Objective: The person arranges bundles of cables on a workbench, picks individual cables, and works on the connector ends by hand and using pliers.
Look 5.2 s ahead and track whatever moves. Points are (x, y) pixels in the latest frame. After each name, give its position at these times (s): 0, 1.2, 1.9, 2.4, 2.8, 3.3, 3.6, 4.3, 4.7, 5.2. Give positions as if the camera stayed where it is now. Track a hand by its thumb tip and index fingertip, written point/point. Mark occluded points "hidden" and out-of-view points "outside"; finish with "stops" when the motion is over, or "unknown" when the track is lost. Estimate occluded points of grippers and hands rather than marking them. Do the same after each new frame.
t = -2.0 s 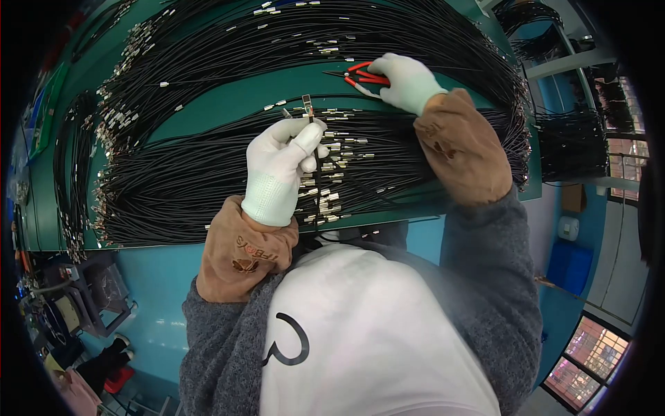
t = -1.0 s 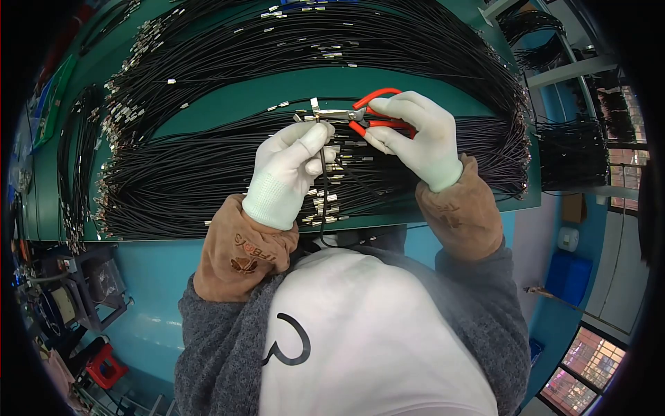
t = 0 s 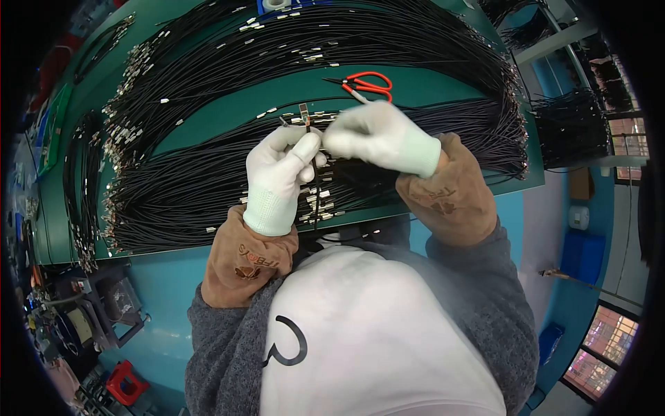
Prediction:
left hand: (312, 139)/(313, 130) (38, 230)/(42, 226) (46, 176)/(40, 169) (74, 189)/(76, 202) (135, 103)/(143, 119) (60, 180)/(63, 187) (83, 216)/(83, 217) (245, 195)/(230, 167) (275, 162)/(272, 149) (240, 136)/(234, 126)
right hand: (336, 149)/(336, 148) (329, 157)/(319, 140) (408, 144)/(408, 142) (407, 137)/(405, 131) (406, 132)/(405, 126) (407, 130)/(406, 123) (405, 131)/(404, 122) (401, 143)/(398, 134) (409, 150)/(409, 137) (405, 149)/(385, 142)

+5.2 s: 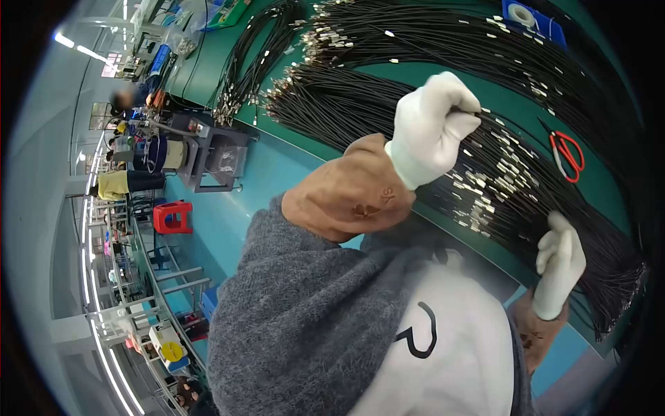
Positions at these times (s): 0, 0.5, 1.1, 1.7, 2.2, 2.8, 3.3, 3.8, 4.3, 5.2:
black cable with metal connectors: (514, 146) (534, 109) (562, 171) (586, 235) (598, 268) (596, 258) (609, 242) (609, 246) (600, 245) (508, 281)
left hand: (470, 119)/(474, 108) (424, 94)/(418, 77) (448, 146)/(457, 134) (511, 189)/(522, 182) (544, 230)/(554, 228) (537, 211)/(542, 204) (549, 203)/(561, 201) (551, 203)/(561, 200) (501, 161)/(506, 153) (342, 83)/(354, 90)

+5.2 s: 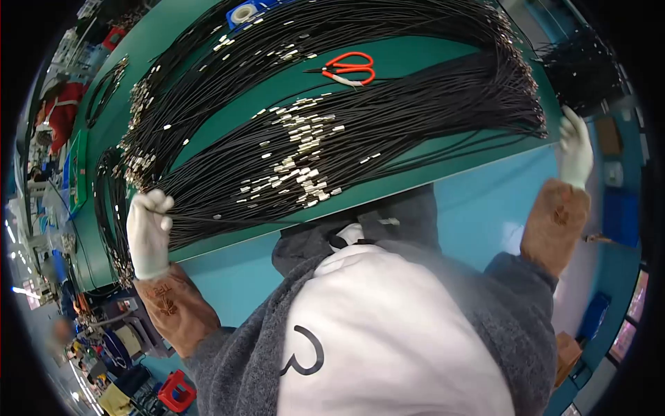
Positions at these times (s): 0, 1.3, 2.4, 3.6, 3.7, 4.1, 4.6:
black cable with metal connectors: (359, 206) (311, 186) (309, 191) (310, 194) stops
left hand: (145, 200)/(155, 197) (302, 111)/(304, 112) (281, 107)/(297, 113) (280, 116)/(296, 120) (280, 115)/(295, 119) unknown
right hand: (574, 125)/(565, 111) (324, 142)/(328, 143) (335, 139)/(335, 136) (336, 136)/(337, 133) (335, 136)/(336, 134) (335, 135)/(337, 135) (334, 107)/(328, 108)

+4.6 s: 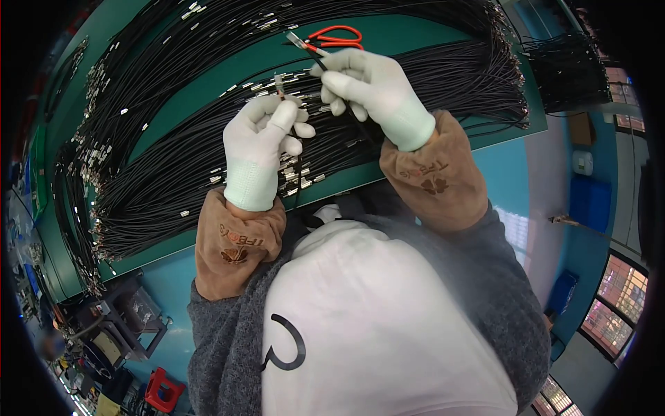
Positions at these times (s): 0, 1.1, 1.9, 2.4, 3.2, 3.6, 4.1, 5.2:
black cable with metal connectors: (299, 189) (303, 180) (289, 180) (289, 182) outside outside hidden hidden
left hand: (286, 99)/(292, 100) (291, 107)/(303, 105) (243, 75)/(258, 83) (248, 77)/(260, 87) (47, 175)/(51, 162) (41, 188)/(42, 176) unknown
right hand: (328, 85)/(319, 85) (300, 73)/(302, 89) (302, 96)/(300, 108) (303, 109)/(303, 120) unknown

